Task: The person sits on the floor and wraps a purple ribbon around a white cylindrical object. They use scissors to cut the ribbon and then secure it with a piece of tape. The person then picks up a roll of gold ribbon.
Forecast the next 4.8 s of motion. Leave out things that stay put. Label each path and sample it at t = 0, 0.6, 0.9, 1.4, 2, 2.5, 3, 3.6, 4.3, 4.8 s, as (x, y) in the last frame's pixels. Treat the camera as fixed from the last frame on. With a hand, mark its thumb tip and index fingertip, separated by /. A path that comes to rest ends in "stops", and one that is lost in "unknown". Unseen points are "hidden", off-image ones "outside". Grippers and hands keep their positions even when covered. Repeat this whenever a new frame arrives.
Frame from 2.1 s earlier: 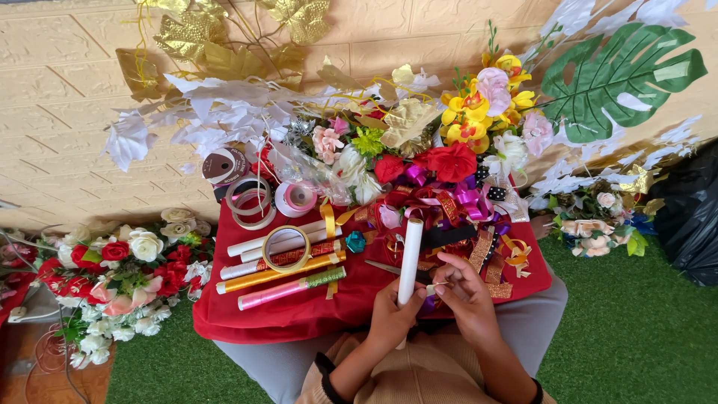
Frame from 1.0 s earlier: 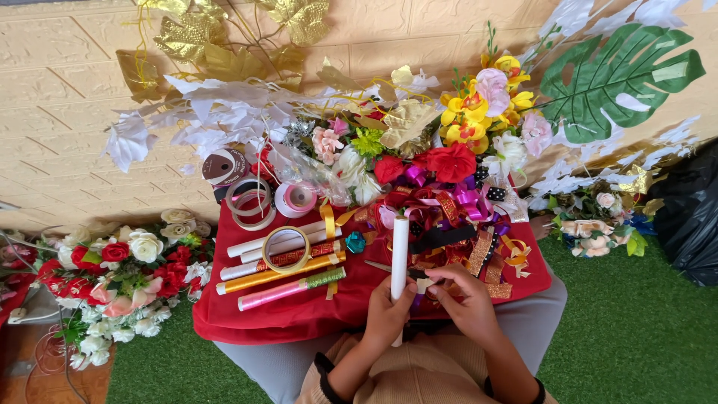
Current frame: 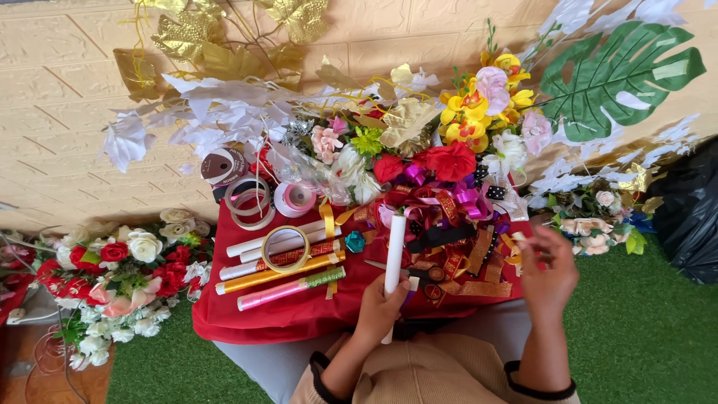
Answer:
purple ribbon strip: (408, 295) (410, 297) (409, 297) (411, 297) (420, 305) (419, 306) (416, 307) (416, 305) (416, 301) (420, 300)
left hand: (408, 283)/(408, 285) (410, 284)/(410, 286) (409, 284)/(409, 286) (411, 285)/(409, 289) (421, 293)/(420, 297) (420, 291)/(418, 297) (420, 290)/(419, 295) (417, 287)/(417, 292) (417, 287)/(416, 293) (420, 292)/(419, 295)
right hand: (521, 244)/(539, 229) (537, 252)/(542, 240) (524, 264)/(519, 251) (518, 259)/(517, 245) (429, 294)/(420, 287) (434, 289)/(430, 294) (437, 286)/(434, 294) (419, 296)/(427, 291) (433, 285)/(431, 285) (436, 283)/(435, 284)

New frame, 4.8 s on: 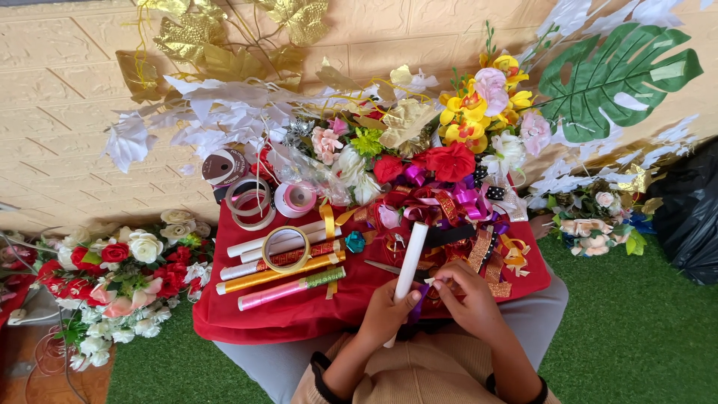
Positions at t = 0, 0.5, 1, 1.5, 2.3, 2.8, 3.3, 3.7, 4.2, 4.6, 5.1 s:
white paper tube: (406, 275) (406, 276) (393, 272) (388, 272) (388, 272) (387, 271) (390, 284) (392, 287) (400, 293) (415, 313) (425, 318)
purple ribbon strip: (420, 300) (421, 293) (407, 296) (405, 289) (406, 286) (405, 284) (407, 296) (411, 300) (461, 292) (468, 302) (455, 311)
left hand: (420, 292)/(419, 294) (420, 292)/(411, 298) (409, 282)/(405, 288) (405, 280)/(400, 288) (407, 281)/(403, 284) (406, 280)/(404, 281) (407, 294)/(406, 290) (409, 303)/(407, 306) (408, 312)/(398, 297) (425, 334)/(408, 318) (427, 337)/(429, 312)
right hand: (436, 283)/(435, 284) (438, 281)/(437, 280) (441, 280)/(439, 280) (459, 268)/(458, 264) (519, 252)/(517, 249) (518, 250)/(528, 235) (437, 290)/(433, 282) (416, 311)/(417, 309) (460, 295)/(463, 293) (460, 305)/(474, 320) (448, 307)/(445, 296)

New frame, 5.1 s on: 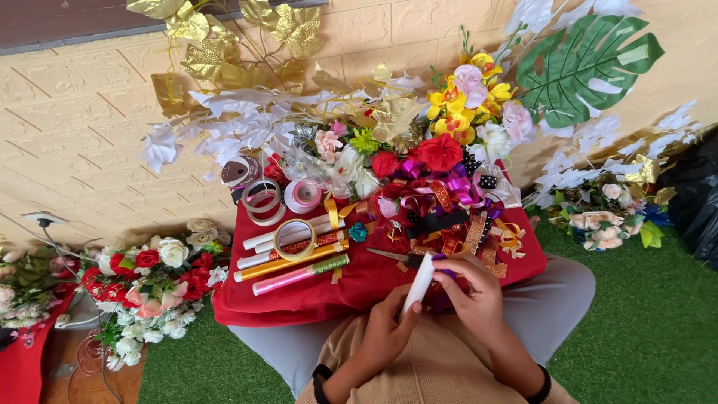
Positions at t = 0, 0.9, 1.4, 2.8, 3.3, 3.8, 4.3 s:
white paper tube: (417, 288) (380, 271) (383, 270) (390, 287) (388, 280) (387, 280) (395, 291)
purple ribbon strip: (442, 277) (445, 248) (486, 238) (413, 293) (416, 307) (414, 298) (415, 295)
left hand: (419, 304)/(422, 285) (401, 282)/(394, 275) (398, 280)/(393, 268) (407, 292)/(407, 277) (404, 290)/(408, 292) (410, 297)/(401, 296) (409, 299)/(403, 300)
right hand: (435, 274)/(432, 265) (473, 227)/(498, 195) (563, 200)/(586, 192) (410, 285)/(408, 287) (408, 296)/(406, 295) (412, 290)/(413, 292) (416, 278)/(416, 282)

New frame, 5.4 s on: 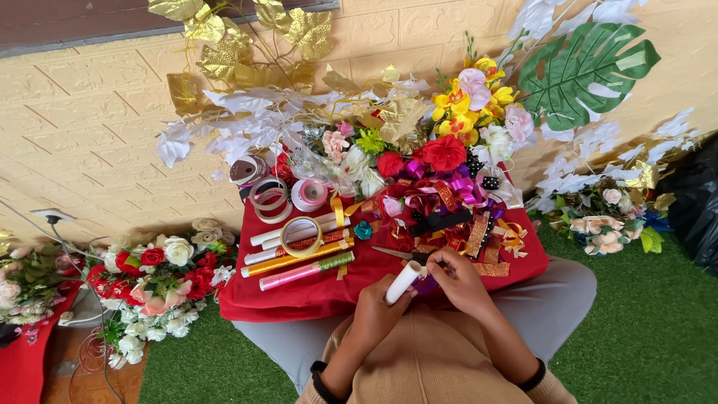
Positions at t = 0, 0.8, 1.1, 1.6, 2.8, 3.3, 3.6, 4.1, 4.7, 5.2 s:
white paper tube: (401, 285) (397, 281) (403, 285) (406, 289) (402, 287) (397, 284) (422, 298) (421, 298) (419, 297) (396, 283)
purple ribbon strip: (425, 286) (417, 290) (417, 288) (423, 296) (417, 298) (456, 273) (490, 297) (482, 292) (471, 285) (465, 267)
left hand: (413, 293)/(410, 290) (408, 290)/(405, 285) (416, 295)/(411, 272) (419, 295)/(409, 277) (401, 298)/(400, 291) (406, 288)/(399, 287) (427, 308)/(422, 300) (427, 308)/(421, 301) (425, 306)/(419, 300) (407, 287)/(401, 294)
right hand: (429, 263)/(427, 271) (418, 271)/(419, 277) (418, 273)/(417, 274) (418, 271)/(414, 278) (414, 276)/(415, 283) (492, 238)/(486, 239) (523, 233)/(522, 238) (515, 238)/(515, 242) (513, 238)/(507, 237) (493, 246)/(489, 224)

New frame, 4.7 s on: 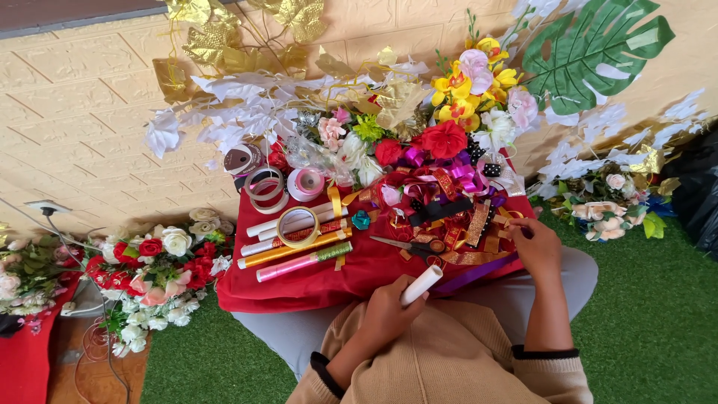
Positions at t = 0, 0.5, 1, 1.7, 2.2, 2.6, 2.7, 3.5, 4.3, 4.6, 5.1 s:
white paper tube: (418, 287) (395, 274) (394, 273) (397, 274) (397, 274) (396, 274) (396, 274) (399, 271) (409, 280) (410, 283) (412, 285)
purple ribbon strip: (471, 275) (465, 257) (465, 260) (448, 269) (453, 267) (443, 273) (440, 273) (434, 264) (424, 272) (427, 276) (423, 278)
left hand: (425, 296)/(418, 291) (406, 277)/(400, 284) (405, 277)/(400, 276) (406, 279)/(401, 280) (407, 279)/(403, 283) (405, 278)/(404, 282) (405, 278)/(403, 282) (406, 277)/(405, 276) (417, 289)/(405, 283) (418, 291)/(405, 285) (424, 295)/(420, 275)
right hand: (514, 226)/(508, 225) (494, 235)/(490, 213) (482, 245)/(481, 216) (454, 258)/(468, 260) (459, 250)/(473, 262) (444, 265)/(446, 262) (442, 265)/(436, 257) (441, 266)/(434, 243) (432, 274)/(422, 252) (431, 275)/(426, 263) (428, 278)/(427, 274)

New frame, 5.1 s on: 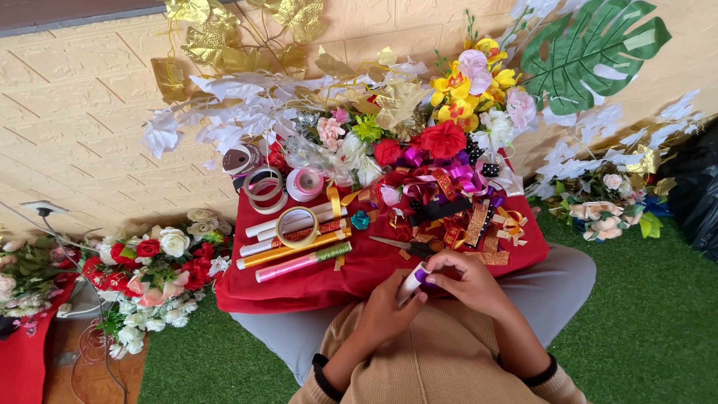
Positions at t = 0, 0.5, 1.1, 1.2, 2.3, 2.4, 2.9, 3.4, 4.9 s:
left hand: (424, 295)/(420, 274) (420, 282)/(421, 293) (415, 281)/(414, 299) stops

